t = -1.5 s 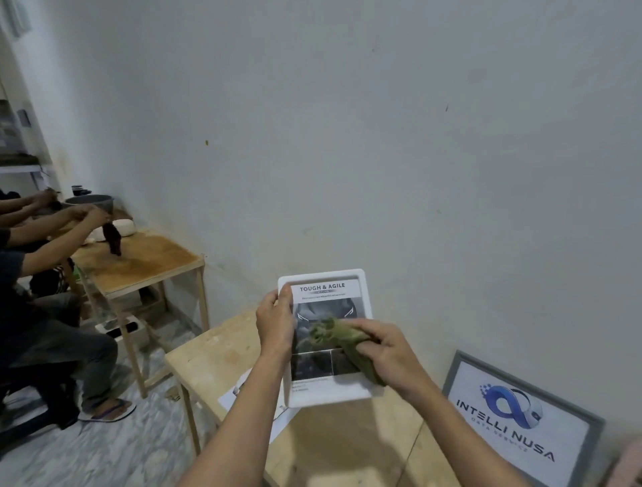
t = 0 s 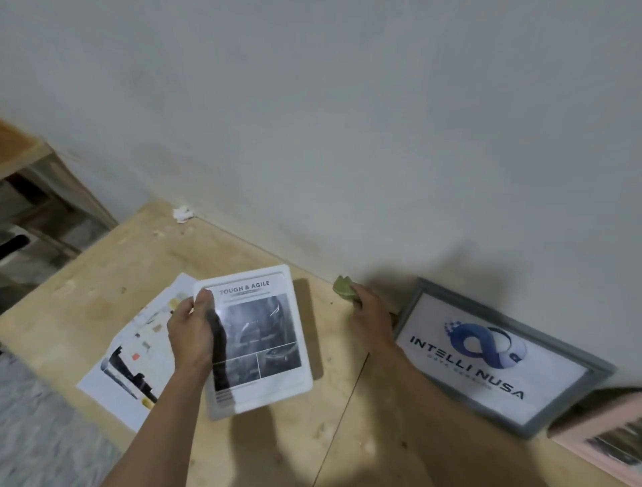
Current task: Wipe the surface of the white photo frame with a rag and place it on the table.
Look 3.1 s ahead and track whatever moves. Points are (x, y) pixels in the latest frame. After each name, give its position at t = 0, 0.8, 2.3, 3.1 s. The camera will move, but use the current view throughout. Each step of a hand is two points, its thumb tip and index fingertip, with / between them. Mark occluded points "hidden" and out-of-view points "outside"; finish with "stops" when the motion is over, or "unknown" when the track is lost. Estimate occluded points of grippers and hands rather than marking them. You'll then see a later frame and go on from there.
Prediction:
white photo frame: (255, 339) (250, 351) outside outside
green rag: (347, 290) (346, 311) hidden hidden
left hand: (207, 292)/(215, 307) (207, 294)/(217, 312) outside outside
right hand: (359, 306)/(346, 285) (324, 317)/(313, 312) outside outside

